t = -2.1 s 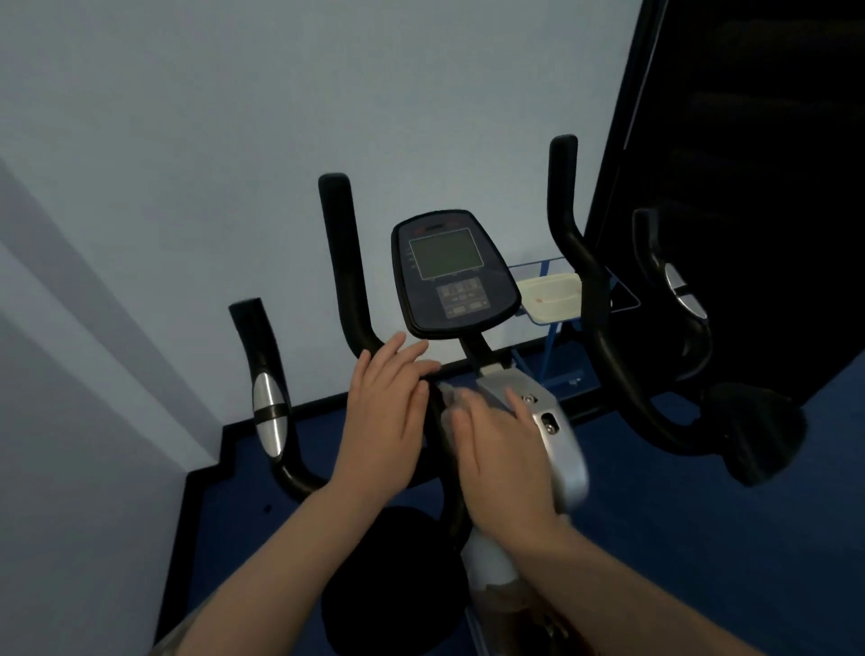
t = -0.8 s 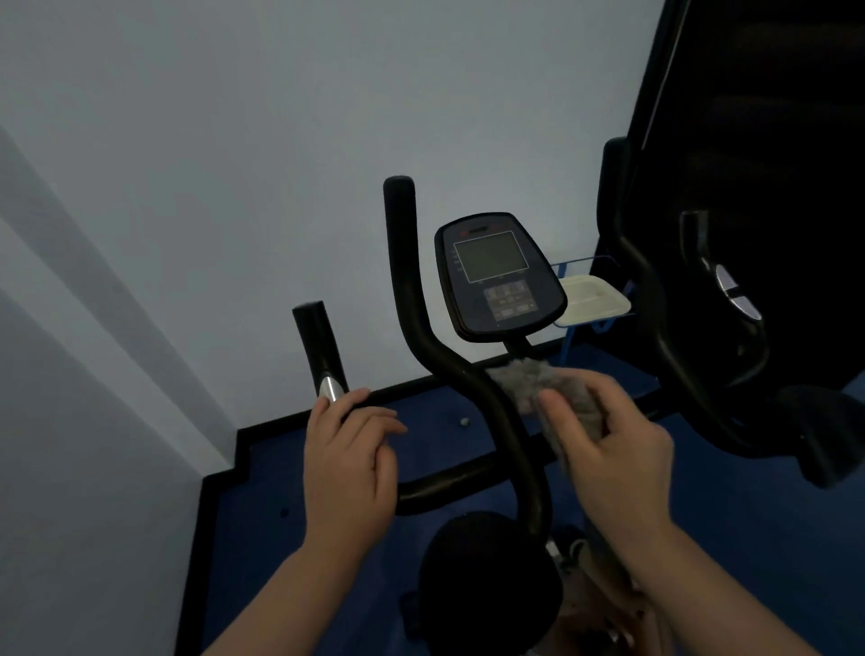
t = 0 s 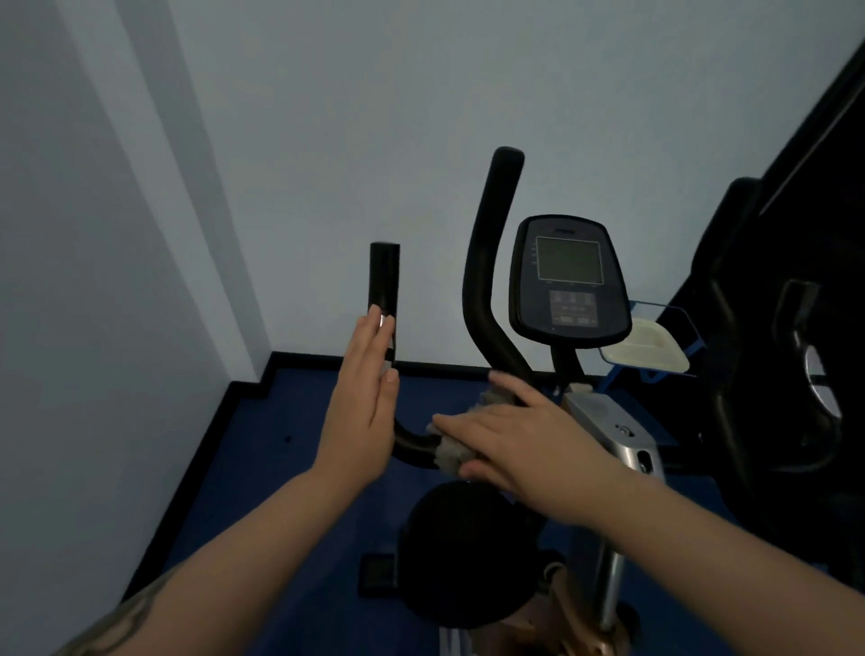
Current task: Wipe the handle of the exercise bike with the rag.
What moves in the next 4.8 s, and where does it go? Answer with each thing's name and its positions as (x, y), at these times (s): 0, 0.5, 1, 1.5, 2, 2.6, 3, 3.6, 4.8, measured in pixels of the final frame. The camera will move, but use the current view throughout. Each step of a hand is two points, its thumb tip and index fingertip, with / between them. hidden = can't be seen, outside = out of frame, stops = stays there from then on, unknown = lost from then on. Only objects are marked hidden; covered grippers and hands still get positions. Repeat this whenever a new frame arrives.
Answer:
grey rag: (466, 436) (440, 449) (440, 447) (461, 450) (427, 447) (374, 434) (375, 322) (380, 297) (414, 445)
left hand: (393, 365)/(389, 316) (387, 374)/(388, 321) (384, 373)/(392, 323) (384, 373)/(392, 323) (385, 374)/(390, 322) (371, 328)/(368, 261) (363, 265)/(389, 228) (371, 250)/(402, 236) (403, 301)/(374, 243)
right hand: (465, 473)/(439, 421) (436, 456)/(431, 433) (440, 463)/(438, 435) (465, 453)/(467, 428) (426, 463)/(432, 441) (363, 394)/(376, 372) (390, 293)/(378, 303) (371, 275)/(383, 266) (404, 464)/(418, 426)

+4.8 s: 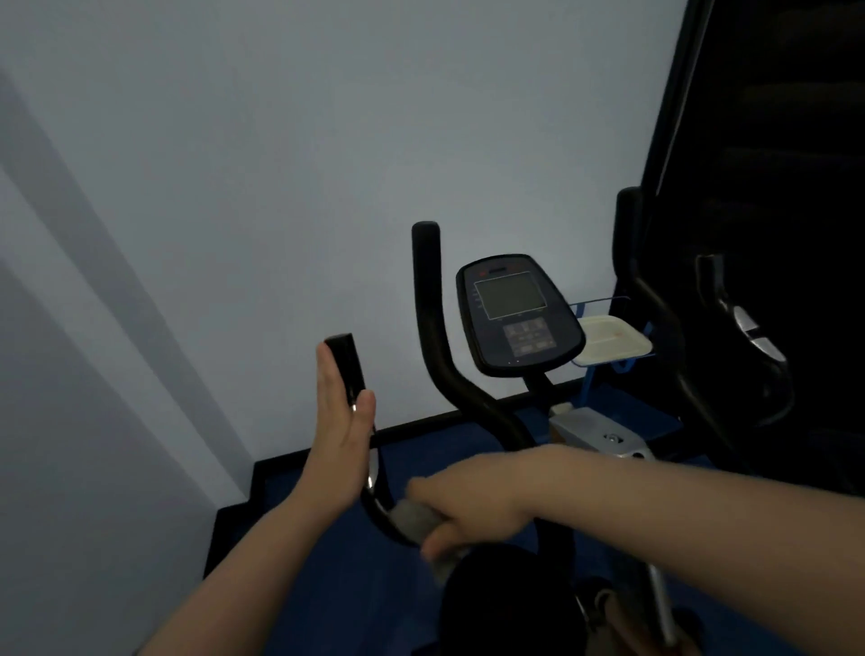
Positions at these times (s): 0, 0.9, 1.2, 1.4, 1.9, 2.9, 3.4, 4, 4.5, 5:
grey rag: (423, 527) (489, 483) (515, 554) (526, 573) (538, 575) (512, 544) (516, 580) (475, 562) (500, 582) (535, 594)
left hand: (369, 387)/(326, 341) (374, 451)/(340, 413) (430, 560)/(426, 498) (452, 565)/(477, 521) (446, 584)/(486, 546) (442, 572)/(481, 547) (447, 600)/(470, 553) (440, 627)/(474, 629) (459, 597)/(470, 623) (457, 559)/(503, 542)
right hand: (419, 552)/(422, 504) (467, 480)/(469, 472) (520, 550)/(497, 538) (519, 564)/(505, 536) (536, 566)/(532, 560) (504, 522)/(525, 521) (499, 561)/(526, 546) (458, 555)/(432, 505) (483, 557)/(503, 540) (547, 556)/(536, 566)

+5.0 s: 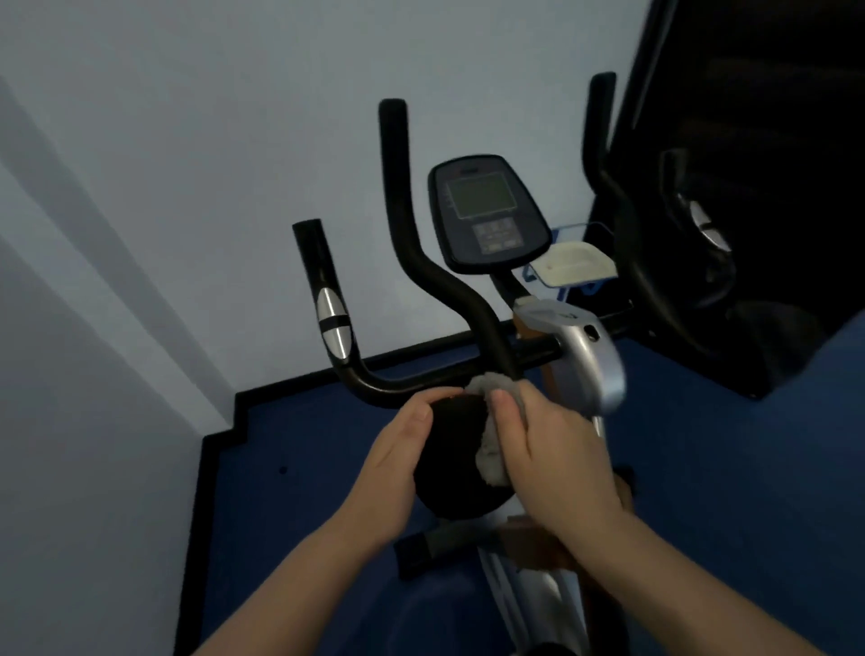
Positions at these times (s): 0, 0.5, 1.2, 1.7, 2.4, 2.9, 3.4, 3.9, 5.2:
grey rag: (492, 426) (508, 468) (471, 427) (463, 437) (461, 432) (480, 424) (509, 459) (498, 426) (451, 437)
left hand: (425, 404)/(467, 395) (424, 407)/(469, 399) (414, 406)/(459, 403) (398, 407)/(438, 437) (394, 420)/(434, 434) (417, 409)/(459, 399) (417, 404)/(459, 398) (412, 409)/(456, 396) (400, 417)/(448, 417)
right hand: (501, 389)/(495, 412) (536, 463)/(522, 438) (465, 401)/(470, 374) (448, 414)/(420, 382) (453, 407)/(422, 384) (486, 384)/(494, 416) (537, 442)/(501, 436) (486, 427)/(506, 419) (443, 416)/(420, 376)

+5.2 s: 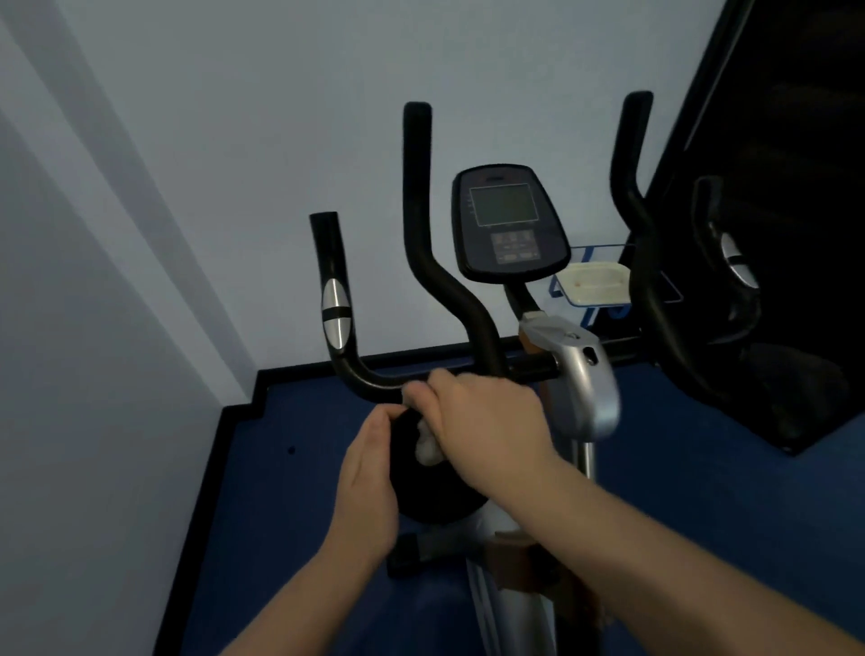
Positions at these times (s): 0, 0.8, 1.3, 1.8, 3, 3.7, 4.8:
grey rag: (430, 438) (444, 431) (430, 424) (441, 424) (484, 307) (484, 319) (414, 365)
left hand: (381, 411)/(429, 418) (378, 410)/(421, 445) (378, 407)/(427, 436) (400, 401)/(432, 427) (419, 334)/(403, 376) (420, 331)/(398, 378) (348, 318)/(340, 275)
right hand: (426, 416)/(409, 374) (448, 427)/(451, 404) (434, 384)/(432, 362) (446, 397)/(456, 412) (485, 313)/(488, 297) (494, 307)/(488, 323) (427, 355)/(407, 348)

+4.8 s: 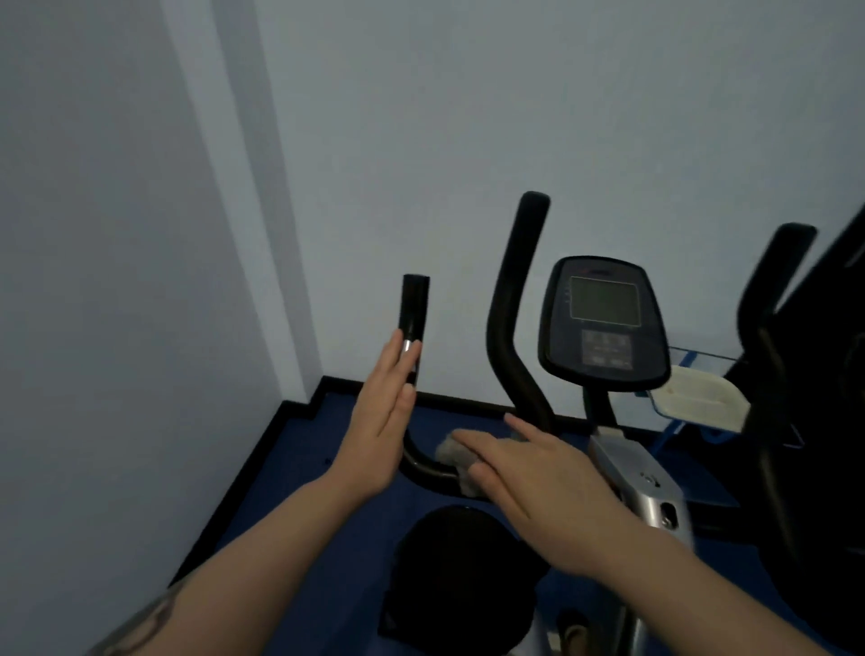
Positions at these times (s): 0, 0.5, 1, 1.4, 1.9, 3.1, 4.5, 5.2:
grey rag: (459, 460) (423, 461) (406, 434) (399, 367) (409, 311) (387, 318) (376, 346) (372, 377)
left hand: (408, 385)/(414, 339) (402, 386)/(412, 343) (406, 317)/(434, 278) (402, 289)/(437, 273) (393, 266)/(437, 271) (383, 237)/(431, 270) (402, 254)/(430, 276) (392, 268)/(430, 269)
right hand: (475, 456)/(458, 437) (413, 449)/(402, 426) (409, 415)/(429, 411) (399, 352)/(431, 334) (409, 303)/(436, 280) (390, 305)/(398, 293) (397, 294)/(428, 301) (390, 330)/(416, 342)

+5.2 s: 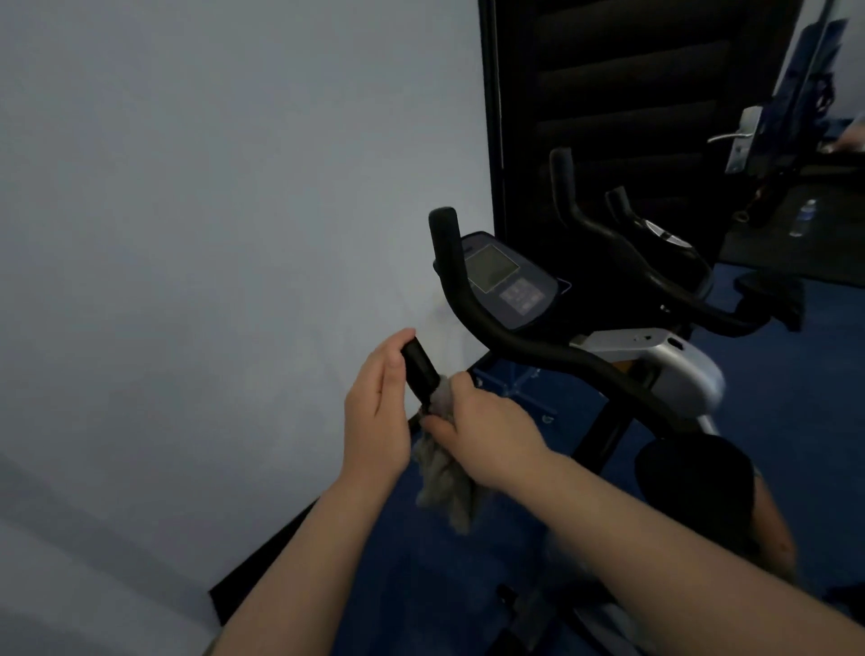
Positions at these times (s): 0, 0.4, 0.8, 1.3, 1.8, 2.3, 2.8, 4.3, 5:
grey rag: (445, 467) (539, 520) (587, 509) (599, 489) (603, 455) (640, 403) (624, 402) outside outside
left hand: (390, 354)/(413, 330) (405, 371)/(408, 336) (408, 369)/(407, 337) (509, 418)/(451, 385) (497, 417)/(461, 411) (651, 379)/(606, 367) (587, 380)/(581, 381) outside outside
right hand: (420, 413)/(445, 402) (505, 497)/(518, 460) (562, 507)/(553, 473) (569, 455)/(576, 460) (571, 416)/(582, 438) (567, 334)/(536, 358) (591, 360)/(549, 310) outside outside

